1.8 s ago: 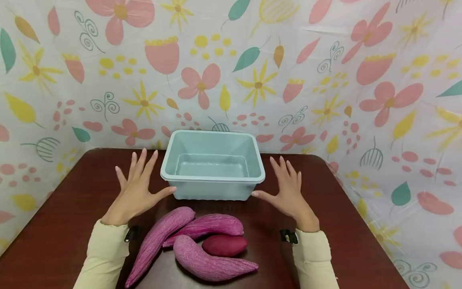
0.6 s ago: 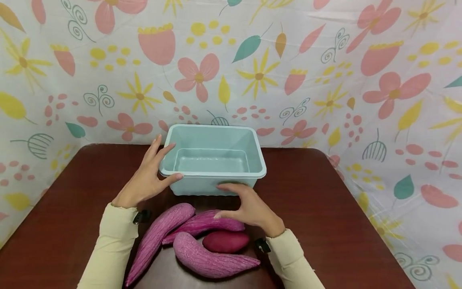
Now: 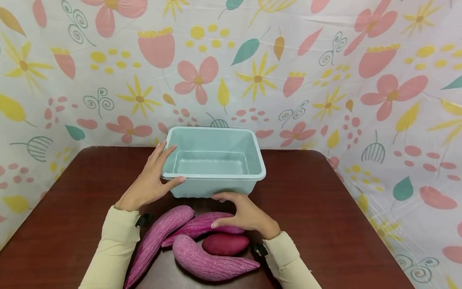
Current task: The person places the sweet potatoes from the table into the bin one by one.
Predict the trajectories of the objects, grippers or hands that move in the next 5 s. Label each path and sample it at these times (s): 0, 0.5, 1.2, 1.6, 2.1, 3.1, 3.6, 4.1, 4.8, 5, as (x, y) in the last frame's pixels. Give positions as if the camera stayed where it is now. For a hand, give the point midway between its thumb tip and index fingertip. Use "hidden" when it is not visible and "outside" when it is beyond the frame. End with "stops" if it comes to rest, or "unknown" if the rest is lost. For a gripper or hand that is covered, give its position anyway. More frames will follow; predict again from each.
dark magenta striped eggplant: (206, 222) (206, 222) (205, 221) (205, 221) (204, 220) (212, 211) (217, 206) (215, 205) (222, 194) (220, 190)
right hand: (220, 211) (215, 218) (212, 224) (213, 224) (215, 220) (227, 209) (230, 205) (230, 203) (238, 193) (237, 189)

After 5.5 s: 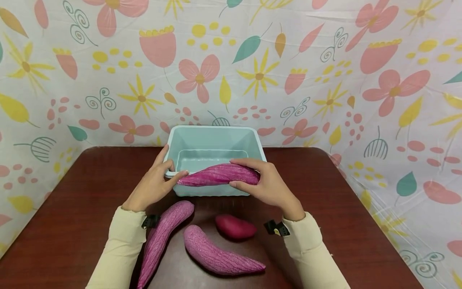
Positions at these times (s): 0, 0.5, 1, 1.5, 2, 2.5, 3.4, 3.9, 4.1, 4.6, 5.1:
dark magenta striped eggplant: (221, 174) (219, 164) (215, 156) (211, 148) (209, 153) (209, 159) (213, 163) stops
right hand: (238, 174) (237, 164) (233, 155) (227, 149) (225, 153) (224, 158) (228, 156) (239, 172) (240, 180) (238, 194) (229, 205)

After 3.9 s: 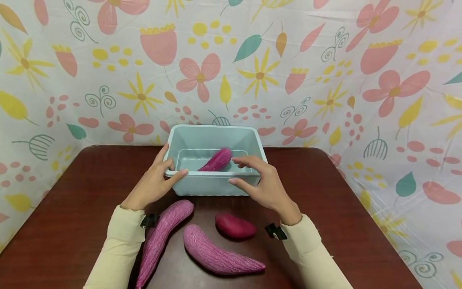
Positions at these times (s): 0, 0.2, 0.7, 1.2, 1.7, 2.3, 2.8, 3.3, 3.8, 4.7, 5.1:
small dark red sweet potato: (235, 226) (235, 226) (235, 226) (235, 226) (235, 226) (235, 226) (229, 221) (228, 221) (230, 218) (228, 212) (226, 205)
right hand: (239, 172) (240, 180) (238, 194) (229, 204) (227, 211) (225, 221) (226, 225) (227, 223) (229, 219) (225, 212) (223, 205)

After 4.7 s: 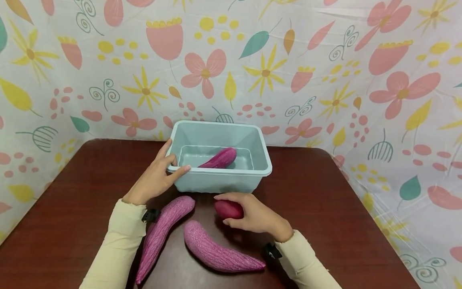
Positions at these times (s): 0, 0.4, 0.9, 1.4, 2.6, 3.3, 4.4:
small dark red sweet potato: (231, 210) (229, 204) (230, 200) (229, 196) (223, 175) (225, 156) (231, 164)
right hand: (227, 210) (225, 203) (226, 200) (225, 195) (218, 174) (221, 154) (234, 148)

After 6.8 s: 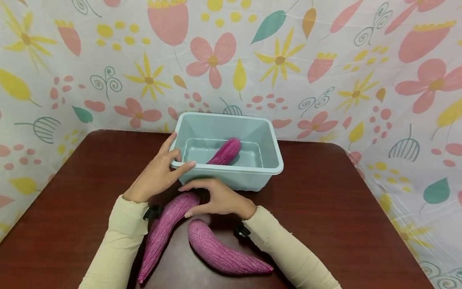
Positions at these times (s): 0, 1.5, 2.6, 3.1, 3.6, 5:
long pink-purple eggplant: (162, 228) (162, 227) (175, 222) (179, 219) (182, 209) (215, 123)
right hand: (190, 203) (186, 205) (203, 201) (212, 197) (219, 188) (241, 116)

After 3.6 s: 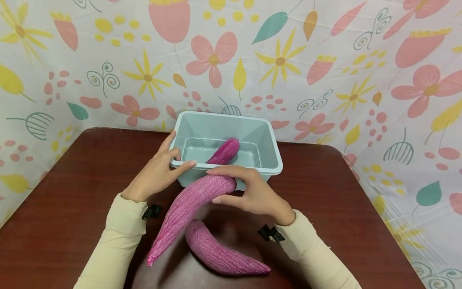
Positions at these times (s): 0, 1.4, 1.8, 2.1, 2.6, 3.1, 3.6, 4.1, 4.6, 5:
long pink-purple eggplant: (181, 209) (215, 122) (219, 122) (221, 146) (217, 153) stops
right hand: (218, 188) (241, 116) (244, 117) (239, 122) (237, 126) (237, 143) (233, 175) (217, 212) (213, 233) (212, 247)

